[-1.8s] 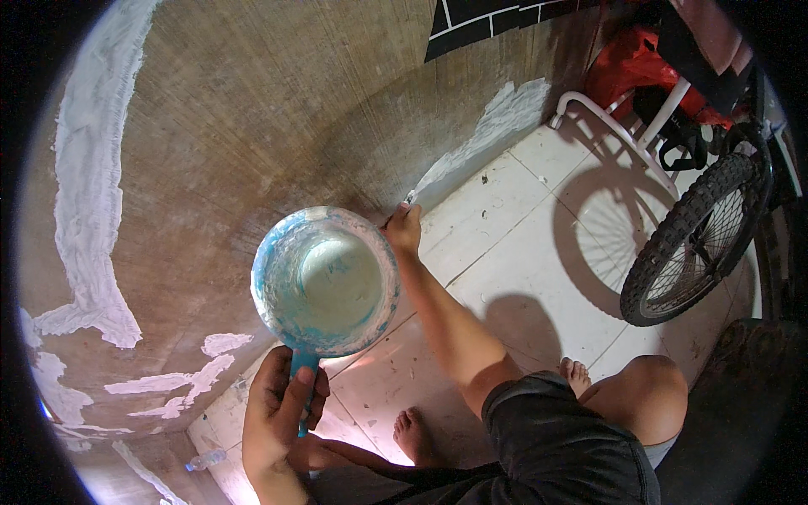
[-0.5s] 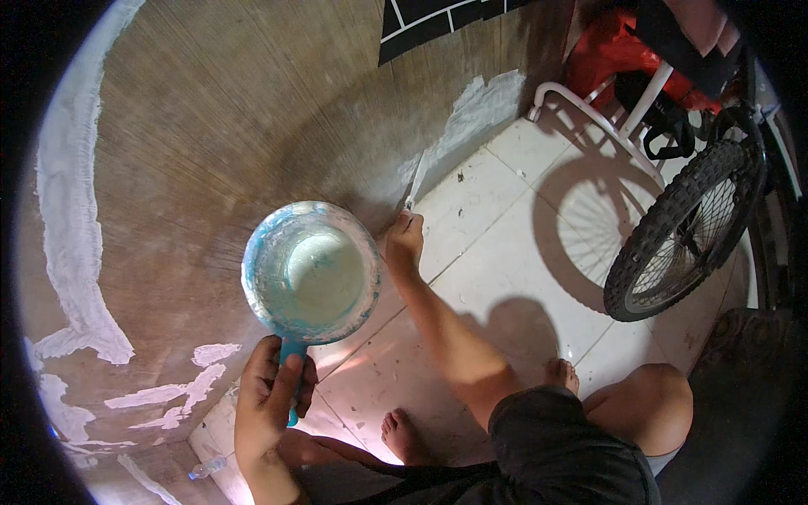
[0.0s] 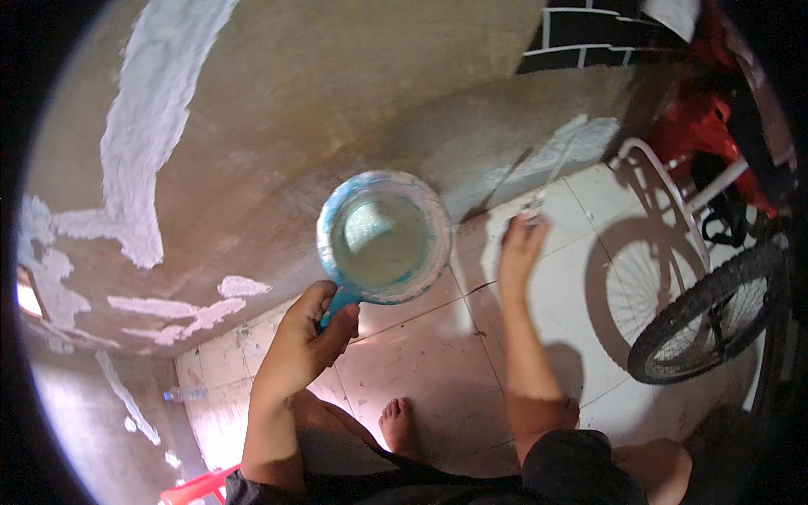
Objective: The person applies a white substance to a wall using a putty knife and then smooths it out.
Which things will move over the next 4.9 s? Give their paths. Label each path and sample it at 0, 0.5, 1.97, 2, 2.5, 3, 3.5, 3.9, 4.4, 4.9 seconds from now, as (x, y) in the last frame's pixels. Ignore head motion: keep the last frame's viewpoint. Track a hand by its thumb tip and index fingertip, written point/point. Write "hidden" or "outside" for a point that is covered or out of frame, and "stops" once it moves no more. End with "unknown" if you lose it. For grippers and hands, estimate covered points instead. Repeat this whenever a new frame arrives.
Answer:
blue plastic dipper of putty: (383, 239) (386, 245) (393, 250) (395, 251) (395, 250) (391, 245) (392, 251) (392, 251) (385, 244) (380, 244)
putty knife with black handle: (540, 197) (464, 251) (410, 266) (408, 269) (419, 253) (453, 234) (613, 154) (591, 181) (541, 195) (506, 180)
left hand: (357, 309)/(354, 303) (360, 314)/(355, 301) (364, 321)/(352, 304) (364, 321)/(353, 303) (364, 318)/(357, 305) (360, 313)/(355, 306) (360, 314)/(357, 310) (353, 325)/(351, 319) (335, 328)/(349, 317) (331, 321)/(343, 316)
right hand: (516, 217)/(520, 215) (503, 271)/(508, 256) (426, 269)/(435, 264) (424, 271)/(434, 265) (442, 253)/(447, 250) (503, 212)/(496, 220) (639, 198)/(623, 190) (592, 208)/(587, 199) (532, 212)/(534, 201) (488, 188)/(501, 180)

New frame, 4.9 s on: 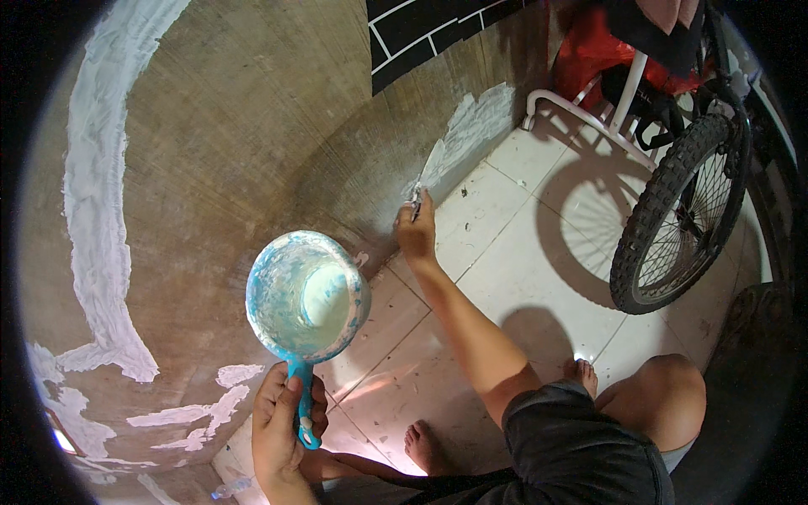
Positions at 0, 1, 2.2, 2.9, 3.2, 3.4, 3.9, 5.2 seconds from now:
putty knife with black handle: (419, 189) (393, 210) (392, 217) (402, 208) (379, 225) (413, 196) (394, 221) (379, 236)
right hand: (405, 204)/(416, 191) (381, 222)/(399, 207) (373, 235)/(390, 219) (382, 222)/(398, 209) (368, 242)/(383, 224) (395, 208)/(414, 196) (382, 237)/(396, 222) (363, 256)/(376, 241)

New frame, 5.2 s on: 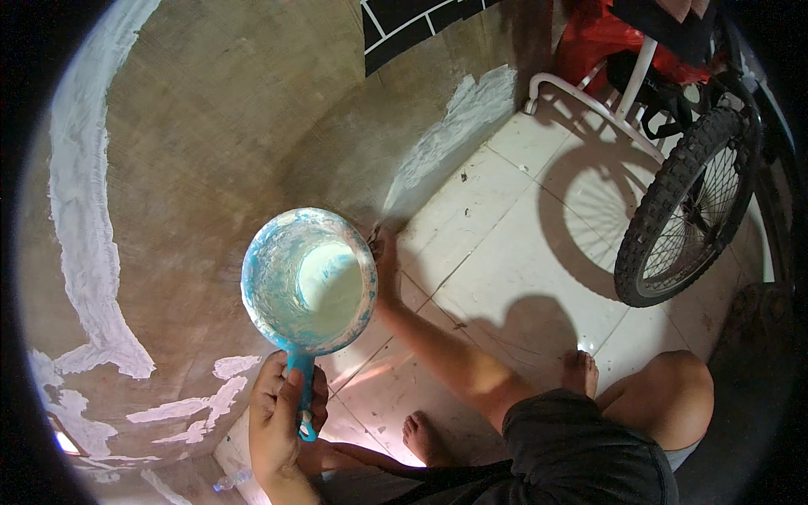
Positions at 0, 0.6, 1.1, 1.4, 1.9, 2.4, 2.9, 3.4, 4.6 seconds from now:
blue plastic dipper of putty: (309, 283) (309, 281) (316, 279) (315, 278) (319, 276) (322, 274) (325, 270) (334, 266) (347, 259)
putty knife with black handle: (381, 220) (381, 221) (406, 210) (410, 205) (391, 218) (395, 203) (398, 189) (401, 161) (443, 123)
left hand: (292, 368)/(306, 357) (291, 367)/(306, 358) (296, 363)/(312, 355) (299, 362)/(312, 354) (300, 360)/(315, 351) (301, 360)/(315, 350) (306, 352)/(319, 341) (317, 345)/(328, 338) (329, 329)/(338, 328)
right hand: (365, 241)/(378, 225) (367, 240)/(378, 225) (391, 225)/(403, 212) (395, 218)/(407, 206) (376, 241)/(384, 226) (378, 220)/(388, 209) (388, 207)/(404, 189) (386, 181)/(404, 162) (425, 133)/(440, 122)

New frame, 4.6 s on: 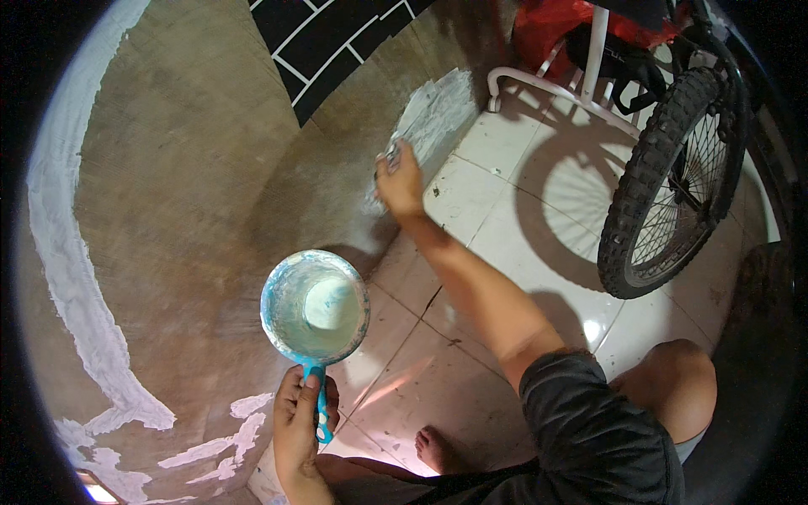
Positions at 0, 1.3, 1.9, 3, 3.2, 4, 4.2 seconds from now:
blue plastic dipper of putty: (316, 309) (325, 303) (321, 305) (297, 323) (296, 326) (289, 333) (296, 330)
putty knife with black handle: (395, 146) (420, 161) (423, 137) (360, 233) (405, 194) (421, 183) (436, 161)
left hand: (310, 376)/(320, 372) (319, 367)/(329, 365) (316, 369)/(326, 368) (298, 389)/(307, 384) (295, 393)/(305, 388) stops
right hand: (379, 161)/(393, 145) (412, 172)/(416, 161) (411, 156)/(421, 144) (359, 256)/(363, 235) (391, 212)/(399, 194) (420, 195)/(421, 187) (425, 177)/(431, 167)

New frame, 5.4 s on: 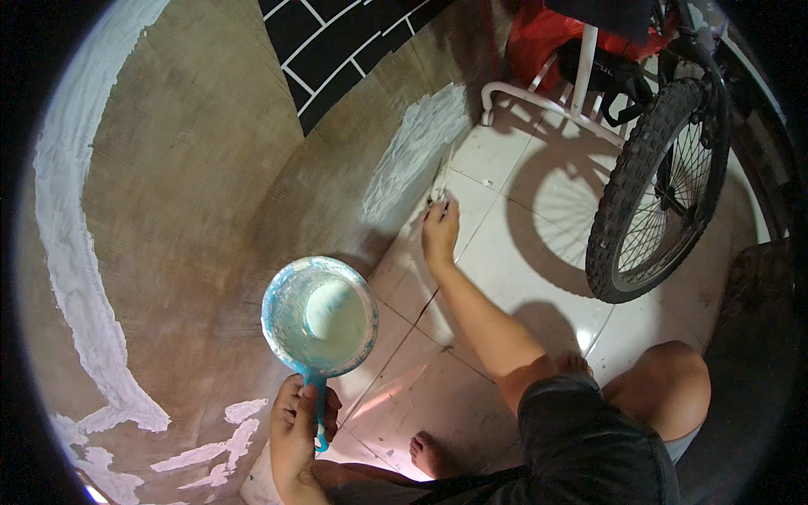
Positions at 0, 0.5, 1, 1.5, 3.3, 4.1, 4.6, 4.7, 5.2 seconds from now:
blue plastic dipper of putty: (319, 318) (368, 291) (385, 293) (390, 292) (409, 311) (391, 310) (390, 317) (392, 315) (412, 291)
putty knife with black handle: (439, 187) (478, 99) (451, 129) (462, 130) (490, 207) (380, 250) (383, 290) (387, 290) (404, 287)
left hand: (314, 383)/(324, 381) (358, 346)/(363, 353) (373, 337)/(378, 345) (376, 333)/(380, 343) (401, 347)/(394, 339) (387, 343)/(381, 336) (379, 362)/(370, 352) (381, 361)/(371, 352) (401, 337)/(390, 328)
right hand: (440, 202)/(445, 192) (468, 108)/(476, 109) (447, 131)/(459, 123) (456, 139)/(466, 129) (500, 220)/(505, 219) (380, 239)/(399, 228) (394, 295)/(400, 285) (394, 297)/(400, 287) (418, 289)/(422, 282)

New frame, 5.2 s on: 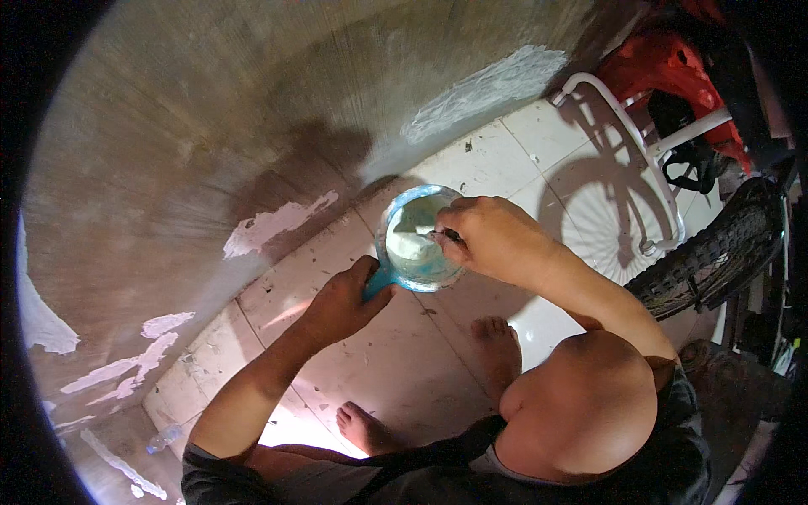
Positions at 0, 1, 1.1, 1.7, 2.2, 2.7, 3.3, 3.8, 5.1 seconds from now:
blue plastic dipper of putty: (424, 239) (413, 222) (412, 221) (384, 241) (360, 270) (382, 283) (365, 269) (371, 269) (372, 269)
putty knife with black handle: (427, 234) (463, 220) (463, 221) (555, 132) (583, 109) (565, 92) (560, 92) (560, 89) (530, 90)
left hand: (395, 291)/(378, 274) (386, 273)/(368, 261) (382, 272)/(366, 259) (357, 288)/(344, 281) (334, 319)/(321, 317) (355, 333)/(341, 332) (344, 310)/(331, 312) (349, 307)/(338, 308) (352, 306)/(340, 307)
right hand: (447, 244)/(450, 236) (503, 202)/(501, 211) (506, 206)/(502, 215) (576, 162)/(566, 165) (593, 123)/(579, 125) (561, 102)/(564, 99) (550, 103)/(558, 100) (551, 100)/(558, 98) (523, 105)/(536, 97)

